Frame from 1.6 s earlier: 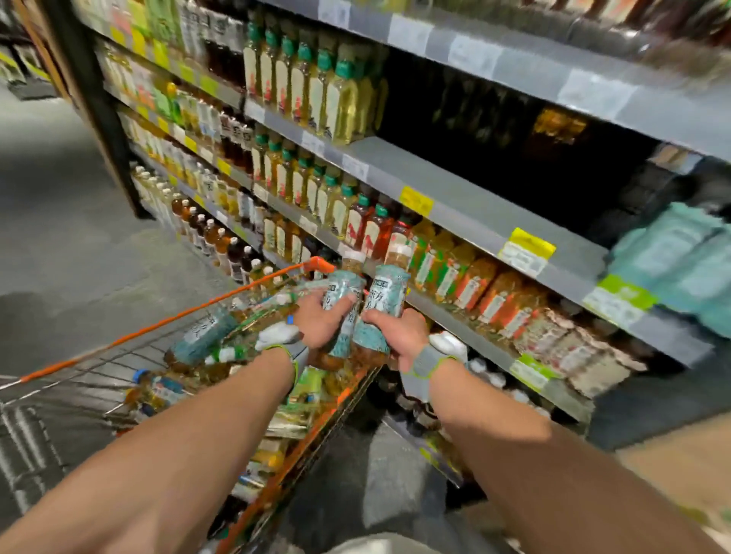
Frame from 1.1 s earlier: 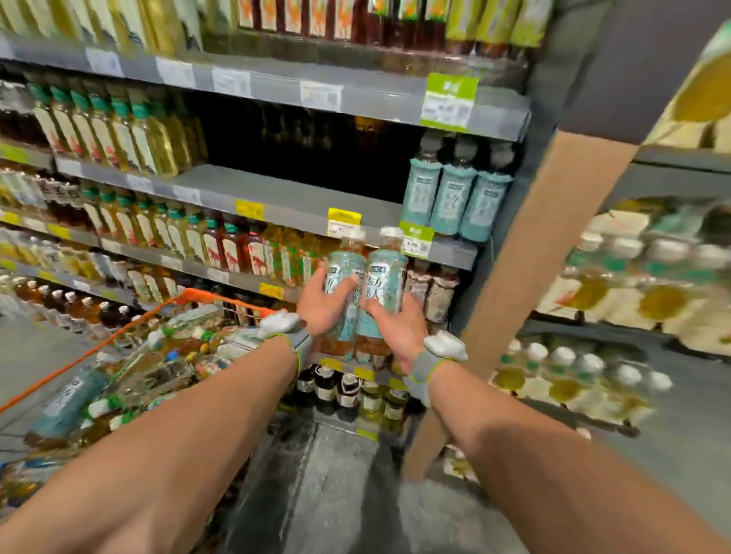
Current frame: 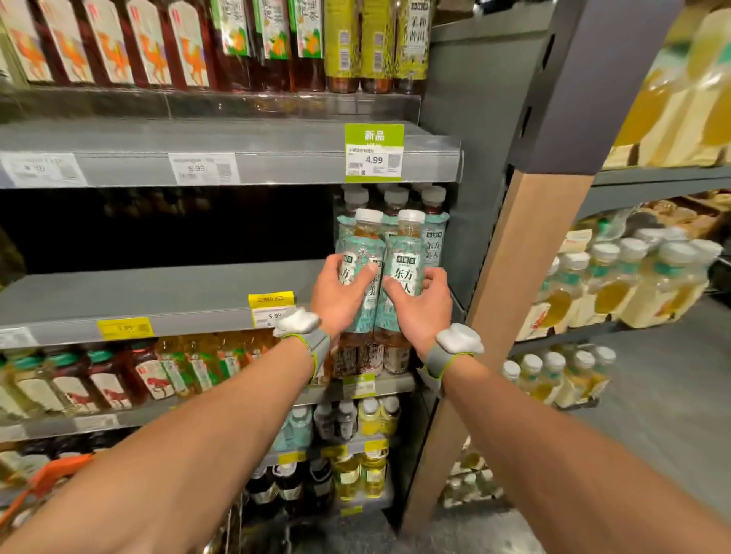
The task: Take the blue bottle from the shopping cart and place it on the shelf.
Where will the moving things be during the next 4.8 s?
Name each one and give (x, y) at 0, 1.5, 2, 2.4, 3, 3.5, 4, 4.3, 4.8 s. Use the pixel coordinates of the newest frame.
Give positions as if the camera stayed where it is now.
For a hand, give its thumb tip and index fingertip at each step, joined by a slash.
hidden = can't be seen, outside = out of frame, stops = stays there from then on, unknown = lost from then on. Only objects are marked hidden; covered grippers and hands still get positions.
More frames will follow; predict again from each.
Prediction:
blue-label tea bottle: (403, 272) (429, 255) (427, 244) (430, 237) (428, 234) stops
blue-label tea bottle: (361, 274) (381, 267) (385, 266) (386, 268) (386, 266) (388, 257) (393, 266) (407, 260) (405, 251)
left hand: (378, 260)/(357, 258) (399, 259)/(386, 227) (401, 258)/(383, 226) (403, 261)/(385, 225) (403, 261)/(386, 224) (419, 238)/(386, 224) (419, 240)/(390, 228) (377, 212)/(371, 215) (344, 257)/(360, 213)
right hand: (388, 276)/(419, 273) (414, 271)/(445, 246) (417, 255)/(442, 252) (419, 258)/(441, 254) (423, 258)/(439, 251) (403, 266)/(403, 251) (385, 280)/(406, 249) (397, 272)/(420, 254) (396, 259)/(419, 236)

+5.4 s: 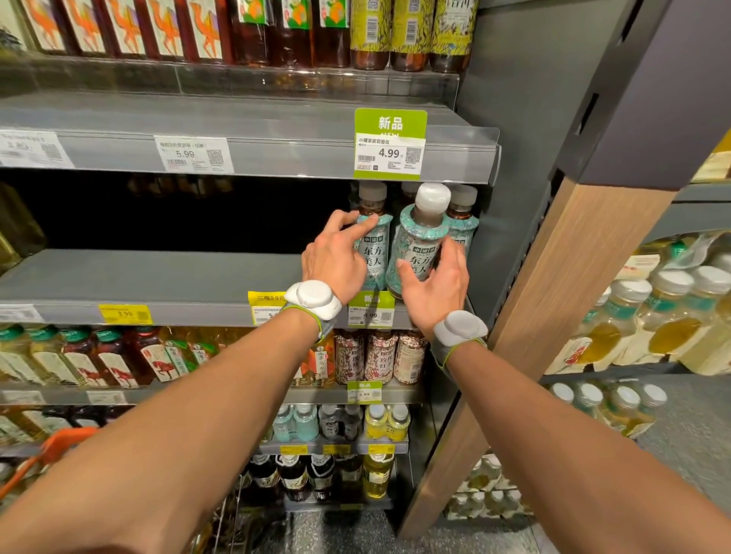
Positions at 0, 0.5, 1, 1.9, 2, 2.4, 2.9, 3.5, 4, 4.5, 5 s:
left hand: (349, 251)/(375, 216) (348, 251)/(376, 214) (347, 248)/(375, 213) (349, 350)/(348, 314) (332, 382)/(330, 349) (183, 501)/(175, 464) outside outside outside outside outside
right hand: (401, 259)/(433, 236) (393, 268)/(433, 237) (397, 258)/(428, 257) (391, 333)/(403, 348) (373, 360)/(384, 377) (211, 455)/(233, 477) outside outside outside outside outside

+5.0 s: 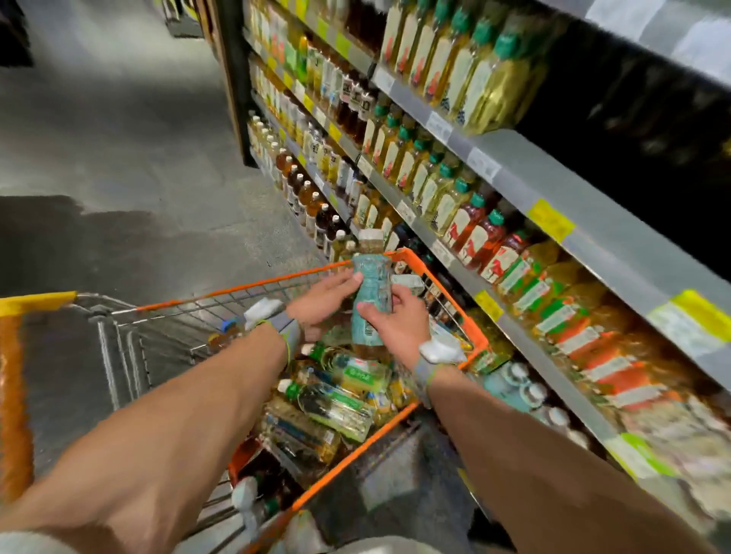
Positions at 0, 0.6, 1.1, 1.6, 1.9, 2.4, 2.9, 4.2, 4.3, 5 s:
blue-label tea bottle: (371, 291) (579, 398) outside outside outside outside outside outside outside outside
left hand: (368, 268)/(361, 275) (602, 382)/(600, 367) outside outside outside outside outside outside outside outside
right hand: (355, 306)/(370, 294) (573, 401)/(610, 401) outside outside outside outside outside outside outside outside

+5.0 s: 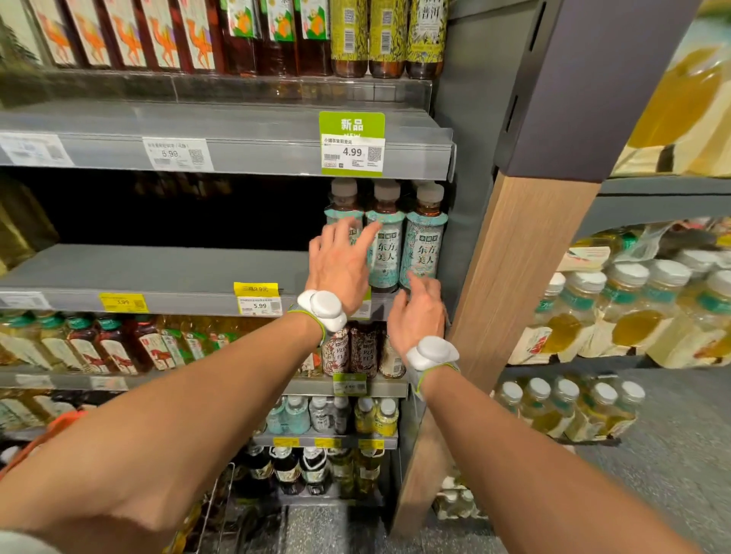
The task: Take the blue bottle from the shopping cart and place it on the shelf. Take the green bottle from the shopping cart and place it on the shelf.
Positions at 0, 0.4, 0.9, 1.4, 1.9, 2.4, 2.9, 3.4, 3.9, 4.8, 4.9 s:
green bottle with white cap: hidden hidden hidden outside outside outside outside outside outside (170, 231) (181, 226)
green bottle with white cap: hidden hidden outside outside outside outside outside outside (77, 507) (226, 225) (239, 224)
left hand: (352, 268)/(369, 225) (320, 319)/(322, 297) (194, 459)/(185, 442) outside outside outside outside outside outside (192, 240)/(164, 223) (202, 238)/(177, 221)
right hand: (405, 290)/(409, 270) (355, 316)/(359, 309) (218, 414)/(220, 414) (72, 529)/(80, 530) outside outside outside outside (43, 550)/(74, 474) (215, 249)/(234, 201) (226, 249)/(246, 204)

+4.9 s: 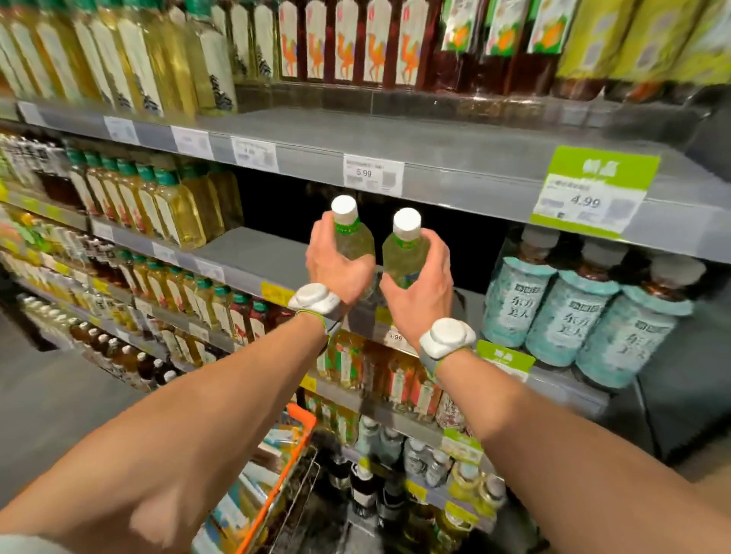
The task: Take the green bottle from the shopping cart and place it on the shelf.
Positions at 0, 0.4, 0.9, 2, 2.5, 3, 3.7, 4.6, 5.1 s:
green bottle with white cap: (352, 246) (375, 252) (380, 252) (423, 269) (430, 270) (429, 272) (430, 266) stops
green bottle with white cap: (405, 254) (420, 258) (421, 260) (462, 280) (468, 283) stops
left hand: (365, 259)/(348, 238) (386, 250)/(377, 237) (391, 256)/(378, 243) (431, 251)/(424, 252) (442, 254)/(432, 245) (443, 258)/(421, 235) (388, 290)/(383, 281) (138, 442)/(142, 448) (156, 482)/(157, 475)
right hand: (385, 276)/(418, 233) (396, 268)/(432, 256) (396, 271)/(439, 253) (459, 242)/(482, 267) (469, 243)/(490, 269) (466, 254)/(493, 254) (412, 300)/(426, 305) (165, 427)/(180, 433) (206, 451)/(214, 443)

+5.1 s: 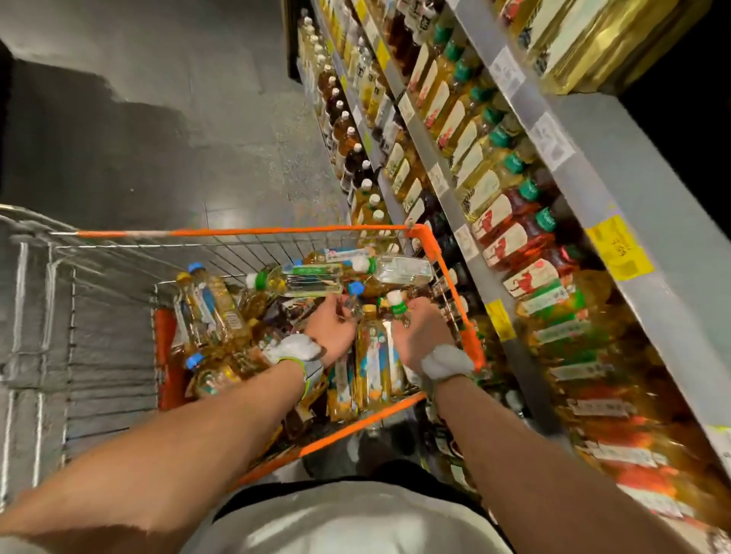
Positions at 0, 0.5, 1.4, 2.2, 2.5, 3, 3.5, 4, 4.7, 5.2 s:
pale green bottle with white cap: (397, 271) (403, 261) (389, 273) (663, 411) outside outside outside outside outside outside
pale green bottle with white cap: (401, 337) (410, 334) (426, 334) (719, 486) outside outside outside outside outside outside
left hand: (346, 309)/(347, 300) (379, 252)/(370, 281) (396, 253)/(383, 249) outside/(689, 331) outside outside outside outside outside outside
right hand: (396, 324)/(404, 321) (393, 310)/(408, 304) (414, 320)/(422, 317) outside outside outside outside outside outside outside

